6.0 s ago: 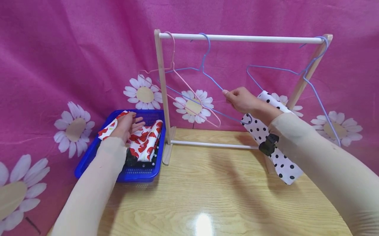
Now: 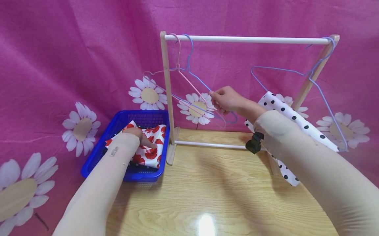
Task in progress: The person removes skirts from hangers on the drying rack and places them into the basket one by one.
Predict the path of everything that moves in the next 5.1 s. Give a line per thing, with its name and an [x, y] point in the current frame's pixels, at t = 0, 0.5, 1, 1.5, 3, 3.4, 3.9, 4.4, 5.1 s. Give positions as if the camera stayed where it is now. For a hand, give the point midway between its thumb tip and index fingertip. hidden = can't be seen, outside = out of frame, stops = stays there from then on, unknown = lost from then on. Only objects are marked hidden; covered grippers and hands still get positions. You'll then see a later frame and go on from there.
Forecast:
white skirt with red flowers: [145, 147] [146, 149] [136, 140] stops
left hand: [149, 140] [159, 136] [164, 129] [167, 127] [186, 131] [196, 137] [204, 143] [214, 149] [228, 158]
right hand: [213, 100] [214, 102] [218, 100] [225, 101] [243, 116] [253, 119] [268, 123] [288, 126] [341, 112]

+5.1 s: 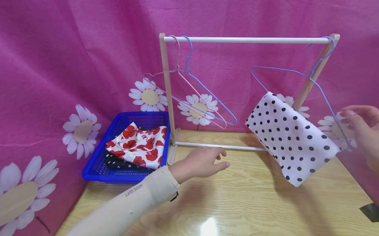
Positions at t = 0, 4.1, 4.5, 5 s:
blue wire hanger: [304, 97] [291, 94] [291, 94] [288, 94]
white skirt with black polka dots: [289, 138] [289, 138] [276, 138] [272, 137]
left hand: [228, 159] [239, 147] stops
right hand: [342, 112] [311, 125] [310, 124] [307, 124]

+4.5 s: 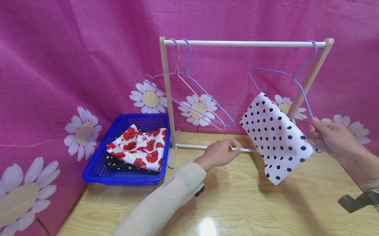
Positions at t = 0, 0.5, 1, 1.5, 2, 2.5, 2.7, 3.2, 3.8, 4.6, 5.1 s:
blue wire hanger: [289, 96] [286, 96] [285, 96] [285, 96] [281, 96] [278, 96] [277, 96] [275, 96] [270, 96] [263, 95] [259, 95]
white skirt with black polka dots: [276, 138] [273, 137] [272, 137] [270, 137] [269, 137] [266, 136] [266, 136] [263, 136] [259, 136] [256, 136] [253, 135]
right hand: [309, 126] [305, 126] [303, 126] [301, 125] [298, 124] [292, 125] [290, 125] [287, 125] [283, 125] [277, 125] [272, 124]

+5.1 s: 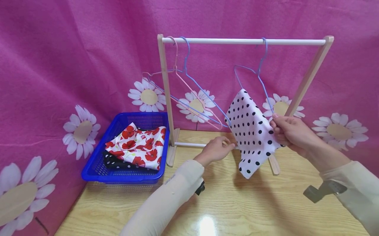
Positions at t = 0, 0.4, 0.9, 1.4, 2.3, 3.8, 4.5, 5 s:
blue wire hanger: [257, 93] [247, 92] [242, 92] stops
white skirt with black polka dots: [251, 133] [246, 134] [241, 135] [242, 135] [241, 135] [233, 136] [233, 137] [232, 140]
left hand: [233, 143] [232, 143] [225, 144] [224, 147] [229, 144] [219, 130] [223, 136] [224, 142]

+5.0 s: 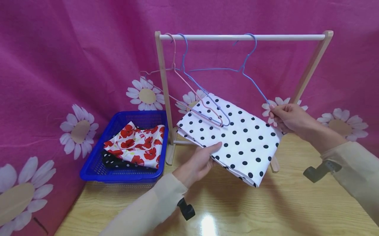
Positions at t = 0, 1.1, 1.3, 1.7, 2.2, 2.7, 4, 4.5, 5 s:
white skirt with black polka dots: [232, 138] [231, 141] [232, 142] [231, 142] [228, 144] [227, 145] [220, 147] [220, 149] [221, 151]
left hand: [223, 140] [226, 153] [227, 153] [226, 155] [224, 157] [221, 159] [211, 163] [212, 166] [215, 170]

